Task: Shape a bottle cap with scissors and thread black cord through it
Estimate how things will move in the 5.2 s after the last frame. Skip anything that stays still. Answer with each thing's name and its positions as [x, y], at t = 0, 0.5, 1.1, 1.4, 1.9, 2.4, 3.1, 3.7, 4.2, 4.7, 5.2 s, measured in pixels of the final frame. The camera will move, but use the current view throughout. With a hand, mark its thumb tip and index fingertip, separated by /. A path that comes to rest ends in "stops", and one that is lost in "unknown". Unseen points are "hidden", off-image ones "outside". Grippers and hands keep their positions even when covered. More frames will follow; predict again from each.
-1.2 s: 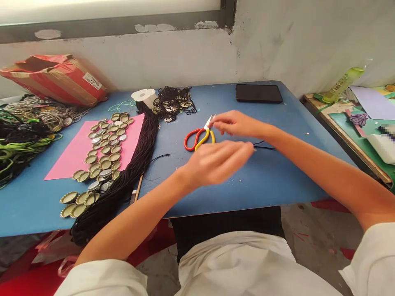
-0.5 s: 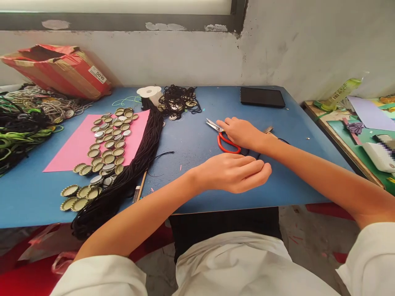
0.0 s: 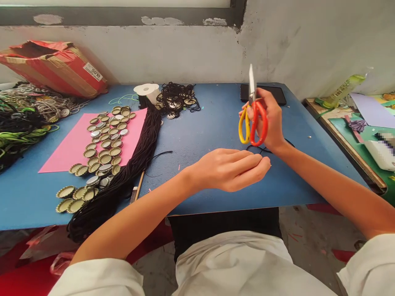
scissors with red and yellow handles: [253, 109] [286, 105] [277, 126] [258, 142] [256, 143] stops
metal bottle cap with black cord: hidden [235, 118] [210, 106] [223, 117] [228, 120] [229, 120] [231, 121] [228, 120] [230, 121] [227, 121] [227, 120]
left hand: [258, 169]/[263, 169] [230, 118]/[237, 117] [214, 100]/[209, 101] [223, 114]/[225, 110] [228, 116]/[228, 115] [230, 116]/[229, 116] [227, 121]/[233, 119] [225, 121]/[230, 118] [225, 121]/[232, 120] [221, 122]/[230, 119] [222, 120]/[229, 118]
right hand: [243, 107]/[247, 93] [292, 91]/[269, 99] [267, 110]/[263, 116] [243, 134]/[249, 142] [241, 135]/[247, 143] stops

